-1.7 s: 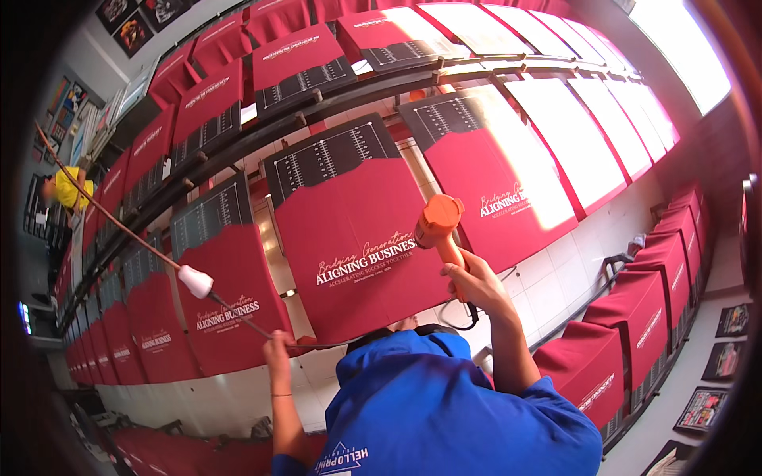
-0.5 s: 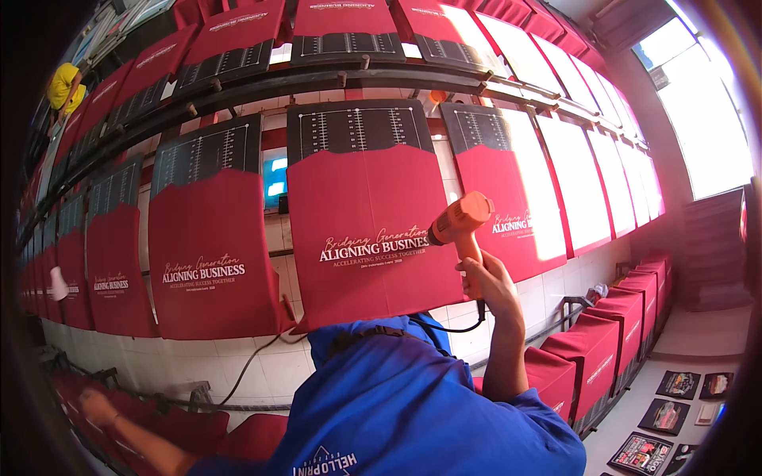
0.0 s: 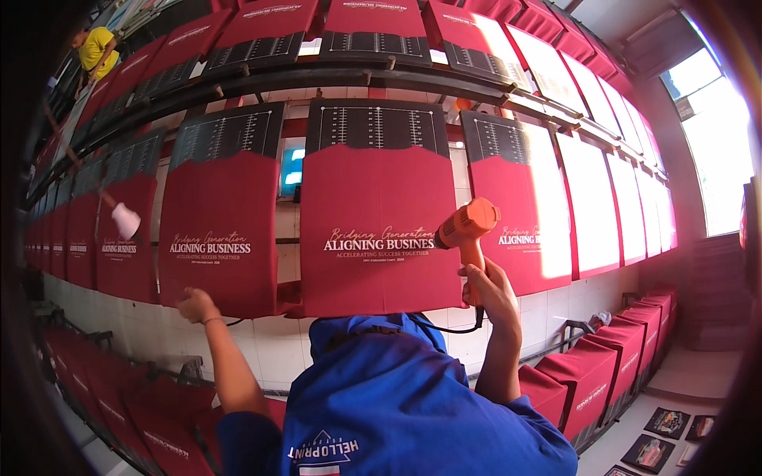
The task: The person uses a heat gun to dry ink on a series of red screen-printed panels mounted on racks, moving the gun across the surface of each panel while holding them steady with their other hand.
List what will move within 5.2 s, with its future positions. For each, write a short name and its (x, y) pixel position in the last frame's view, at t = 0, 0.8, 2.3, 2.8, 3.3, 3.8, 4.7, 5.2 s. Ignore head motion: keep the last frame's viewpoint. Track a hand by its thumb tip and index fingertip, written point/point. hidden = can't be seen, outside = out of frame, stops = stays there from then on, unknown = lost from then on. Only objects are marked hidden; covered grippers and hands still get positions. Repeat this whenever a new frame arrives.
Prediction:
orange heat gun: (469, 227) (466, 234) (434, 229) (424, 225) (414, 230) (410, 223) (399, 225) (393, 223)
power cord with white plug: (126, 223) (149, 191) (147, 192) (146, 195) (144, 197) (147, 195) (152, 190) (153, 188)
left hand: (188, 288)/(182, 301) (210, 279)/(200, 294) (211, 278)/(202, 294) unknown
right hand: (471, 265)/(465, 264) (466, 273)/(460, 272) (435, 273)/(433, 271) (428, 270)/(426, 267) (423, 275)/(420, 272) (419, 268)/(415, 265) (411, 268)/(409, 266) (405, 268)/(403, 264)

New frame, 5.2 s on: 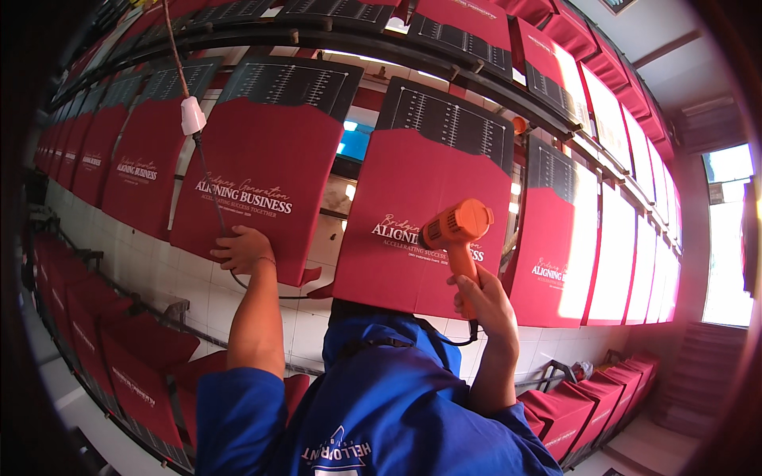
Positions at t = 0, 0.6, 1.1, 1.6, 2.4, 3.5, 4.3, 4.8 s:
orange heat gun: (458, 227) (447, 225) (437, 221) (431, 216) (416, 212) (400, 209) (441, 242) (441, 241)
right hand: (461, 276)/(454, 270) (454, 272)/(448, 270) (446, 270)/(442, 268) (438, 268)/(434, 266) (428, 263)/(425, 263) (412, 261)/(411, 255) (449, 290)/(445, 285) (448, 293)/(443, 289)

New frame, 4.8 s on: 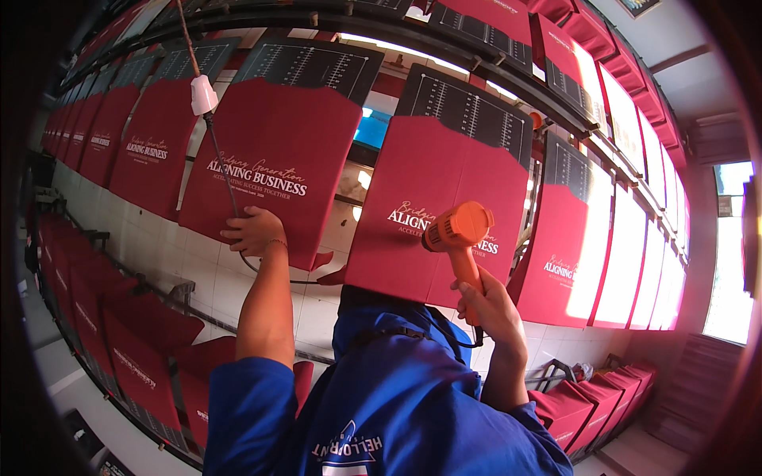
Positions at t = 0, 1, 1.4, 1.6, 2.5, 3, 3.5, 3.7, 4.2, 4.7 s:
orange heat gun: (460, 231) (487, 242) (499, 248) (502, 247) (592, 259) stops
power cord with white plug: (204, 98) (201, 98) (201, 98) (196, 99) (248, 130) (643, 288) (409, 199) (348, 199) (404, 124) (442, 126)
left hand: (246, 210)/(227, 224) (246, 209)/(226, 223) (244, 211)/(226, 224) (243, 209)/(225, 224) (332, 262)/(326, 264) (544, 357)/(537, 362) (425, 333)/(422, 337) (406, 319)/(404, 321) (421, 285)/(397, 279) (430, 286)/(408, 282)
right hand: (464, 284)/(458, 279) (487, 290)/(482, 287) (497, 295)/(492, 287) (498, 296)/(494, 287) (590, 296)/(584, 294) (599, 295)/(590, 296) (590, 291)/(583, 292) (590, 292)/(582, 292) (589, 292)/(582, 290) (592, 293)/(584, 295)

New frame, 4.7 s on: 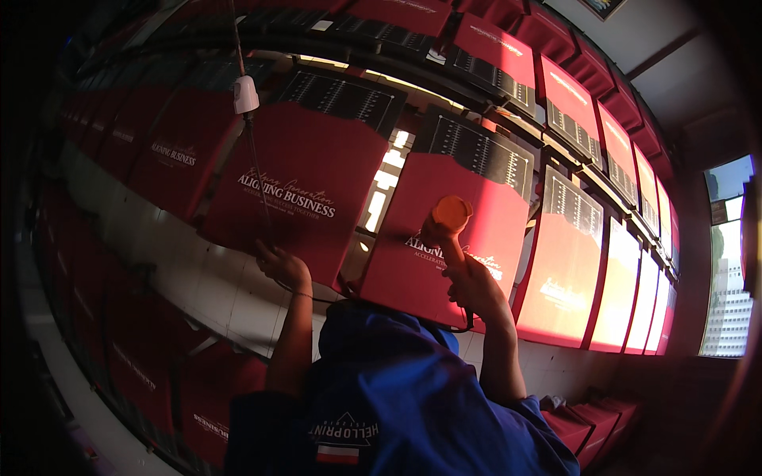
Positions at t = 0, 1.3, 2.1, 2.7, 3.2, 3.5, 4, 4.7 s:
orange heat gun: (448, 224) (475, 234) (489, 239) (497, 246) (501, 247) (507, 250) (518, 255) (527, 262)
power cord with white plug: (245, 96) (231, 104) (239, 100) (226, 99) (246, 78) (284, 58) stops
left hand: (273, 249)/(256, 243) (273, 246)/(256, 245) (269, 246)/(255, 243) (264, 247)/(253, 242) (255, 245)/(239, 233) (333, 224)/(314, 199) (433, 221)/(429, 194) (448, 222)/(450, 196)
right hand: (450, 265)/(447, 272) (477, 279)/(473, 280) (487, 283)/(483, 286) (493, 287)/(488, 287) (495, 286)/(489, 284) (499, 289)/(492, 287) (508, 292)/(503, 292) (515, 293)/(508, 294)

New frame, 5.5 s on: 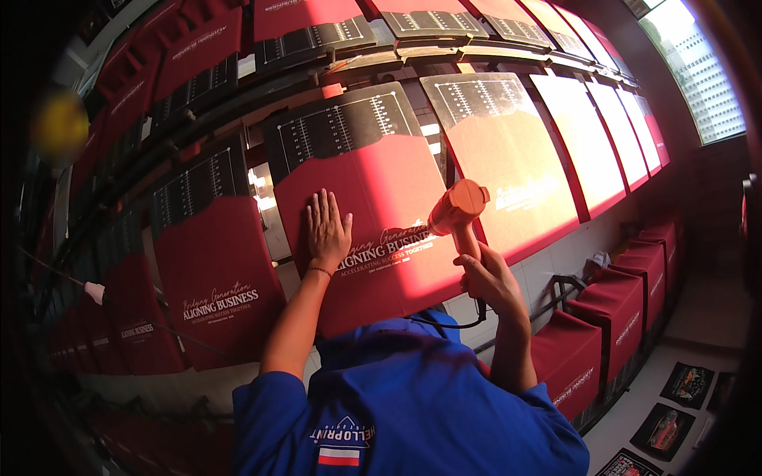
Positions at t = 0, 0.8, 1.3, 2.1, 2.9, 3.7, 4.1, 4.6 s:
orange heat gun: (460, 211) (468, 213) (433, 251) (412, 253) (377, 262) (585, 235) (604, 202) (596, 169)
power cord with white plug: (95, 293) (95, 293) (95, 293) (95, 293) (95, 293) hidden (721, 259) (473, 226)
right hand: (464, 255)/(459, 259) (471, 255)/(466, 257) (446, 296)/(442, 291) (424, 300)/(417, 297) (392, 312)/(386, 301) (582, 285)/(572, 256) (601, 241)/(594, 234) (601, 204)/(600, 207)

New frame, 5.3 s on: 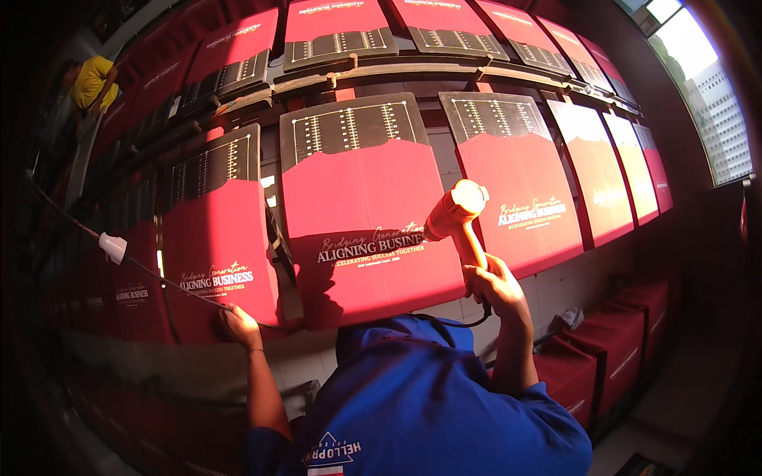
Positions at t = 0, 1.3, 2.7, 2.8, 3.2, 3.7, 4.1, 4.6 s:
orange heat gun: (458, 212) (436, 220) (407, 220) (401, 221) (391, 222) (374, 226) (363, 225) (350, 229)
power cord with white plug: (114, 248) (126, 227) (116, 244) (115, 246) (118, 237) (119, 235) (116, 242) (115, 243)
right hand: (463, 267)/(465, 269) (453, 274)/(455, 272) (430, 277)/(433, 275) (425, 279)/(430, 278) (415, 281)/(418, 278) (406, 282)/(409, 279) (396, 281)/(401, 281) (386, 284)/(390, 279)

